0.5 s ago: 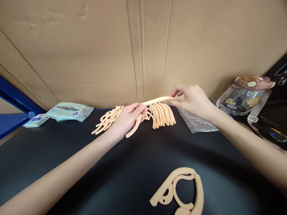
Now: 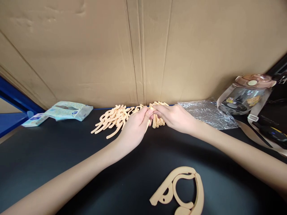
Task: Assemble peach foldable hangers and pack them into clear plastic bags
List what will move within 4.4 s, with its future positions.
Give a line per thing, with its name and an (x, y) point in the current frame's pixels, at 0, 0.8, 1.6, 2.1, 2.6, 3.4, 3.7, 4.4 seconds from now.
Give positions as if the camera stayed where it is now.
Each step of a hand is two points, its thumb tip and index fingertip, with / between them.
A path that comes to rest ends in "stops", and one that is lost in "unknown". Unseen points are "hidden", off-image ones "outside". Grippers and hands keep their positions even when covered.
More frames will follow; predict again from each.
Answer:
long curved peach hanger arm: (155, 111) (183, 95) (172, 116) (172, 115) (171, 114) hidden hidden hidden
notched peach hanger end piece: (148, 122) (117, 110) hidden hidden hidden hidden hidden hidden
left hand: (152, 110)/(153, 120) (123, 99)/(118, 104) (166, 127)/(169, 116) (168, 129)/(169, 118) (153, 123)/(153, 115) (155, 124)/(154, 123) (154, 125)/(153, 121) (157, 128)/(156, 122)
right hand: (157, 112)/(156, 114) (174, 82)/(174, 89) (175, 115)/(169, 115) (173, 114)/(168, 114) (172, 118)/(165, 113) (169, 116)/(166, 109) (168, 115)/(165, 110) (164, 109)/(162, 106)

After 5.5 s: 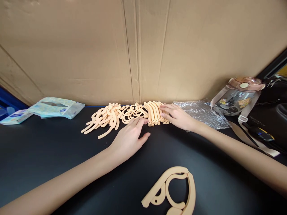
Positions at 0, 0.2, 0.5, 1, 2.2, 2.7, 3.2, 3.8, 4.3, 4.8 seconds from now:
peach foldable hanger: (174, 187) (174, 187) (176, 183) (158, 163) (164, 129) (142, 125) (142, 134) (139, 137) (149, 140) (149, 135)
long curved peach hanger arm: hidden hidden hidden hidden hidden hidden (186, 131) (166, 111) (164, 112) (166, 114)
left hand: (147, 132)/(149, 125) (160, 171)/(155, 150) (150, 172)/(151, 170) (141, 141)/(140, 142) (121, 101)/(124, 100) (149, 124)/(153, 130) (155, 130)/(153, 137) (134, 136)/(152, 121) (148, 123)/(147, 134) (147, 120)/(149, 130)
right hand: (161, 114)/(157, 109) (164, 118)/(159, 117) (161, 177)/(158, 165) (158, 146)/(160, 149) (172, 87)/(169, 92) (163, 120)/(162, 117) (165, 113)/(165, 120) (169, 111)/(166, 112) (156, 137)/(156, 142) (174, 113)/(165, 114)

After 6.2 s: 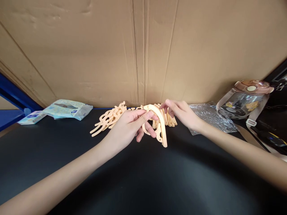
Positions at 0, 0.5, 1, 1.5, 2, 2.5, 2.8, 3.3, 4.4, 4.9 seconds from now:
peach foldable hanger: (158, 120) (183, 115) (206, 126) (161, 110) (159, 121) (159, 121) (158, 128) hidden hidden hidden
long curved peach hanger arm: hidden hidden hidden hidden hidden hidden hidden (187, 104) (171, 114) (173, 115)
left hand: (155, 114)/(158, 123) (157, 111)/(159, 124) (157, 122)/(156, 133) (151, 105)/(156, 118) (161, 118)/(162, 133) (160, 115)/(160, 131) (162, 120)/(162, 137) (146, 115)/(146, 125) (146, 158)/(156, 152) (146, 149)/(147, 136)
right hand: (163, 104)/(161, 113) (171, 105)/(162, 101) (176, 102)/(173, 107) (189, 101)/(190, 100) (168, 119)/(168, 123) (167, 124)/(164, 122) (170, 123)/(164, 125) (185, 91)/(184, 96) (176, 115)/(169, 116) (155, 165)/(153, 140)

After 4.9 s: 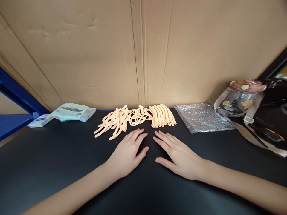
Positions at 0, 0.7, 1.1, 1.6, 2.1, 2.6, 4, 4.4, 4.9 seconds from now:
notched peach hanger end piece: hidden hidden hidden hidden hidden (112, 132) (163, 184) (153, 162) (148, 162)
left hand: (147, 147)/(147, 135) (150, 151)/(154, 144) (150, 151)/(154, 144) (149, 151)/(154, 144) (149, 151)/(154, 144) (120, 128)/(113, 134) (147, 175)/(143, 183) (140, 158)/(127, 168) (138, 151)/(128, 154)
right hand: (156, 161)/(153, 138) (159, 164)/(154, 140) (159, 164)/(154, 140) (163, 153)/(154, 140) (163, 153)/(154, 140) (163, 153)/(154, 141) (163, 153)/(155, 138) (163, 152)/(155, 142) (160, 162)/(154, 144)

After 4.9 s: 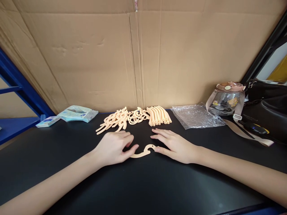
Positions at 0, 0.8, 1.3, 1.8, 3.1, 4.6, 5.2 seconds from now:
notched peach hanger end piece: hidden hidden hidden (124, 109) (147, 153) stops
left hand: (135, 142)/(127, 146) (128, 127)/(126, 119) (128, 128)/(127, 121) (126, 124)/(125, 113) (141, 156)/(134, 158) (137, 128)/(139, 123) (136, 126)/(137, 116)
right hand: (156, 151)/(150, 138) (156, 148)/(150, 138) (155, 148)/(150, 138) (155, 148)/(150, 137) (156, 146)/(151, 146) stops

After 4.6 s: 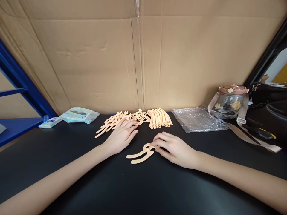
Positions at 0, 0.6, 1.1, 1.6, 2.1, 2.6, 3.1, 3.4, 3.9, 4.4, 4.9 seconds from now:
peach hanger hook: hidden hidden hidden hidden hidden hidden hidden hidden hidden (140, 114) (148, 146)
left hand: (137, 130)/(139, 126) (136, 129)/(137, 118) (134, 129)/(133, 131) (134, 130)/(135, 133) (136, 131)/(136, 130) (137, 132)/(137, 130) (135, 132)/(136, 132) (135, 135)/(136, 138) (135, 136)/(135, 140) (133, 132)/(135, 128) (143, 145)/(144, 143)
right hand: (156, 149)/(150, 148) (156, 149)/(151, 148) (157, 149)/(151, 148) (157, 150)/(151, 148) (157, 150)/(151, 148) (157, 149)/(152, 148) (153, 137)/(150, 134) (145, 124)/(148, 123) (143, 123)/(145, 118) (143, 117)/(147, 121) (157, 144)/(158, 145)

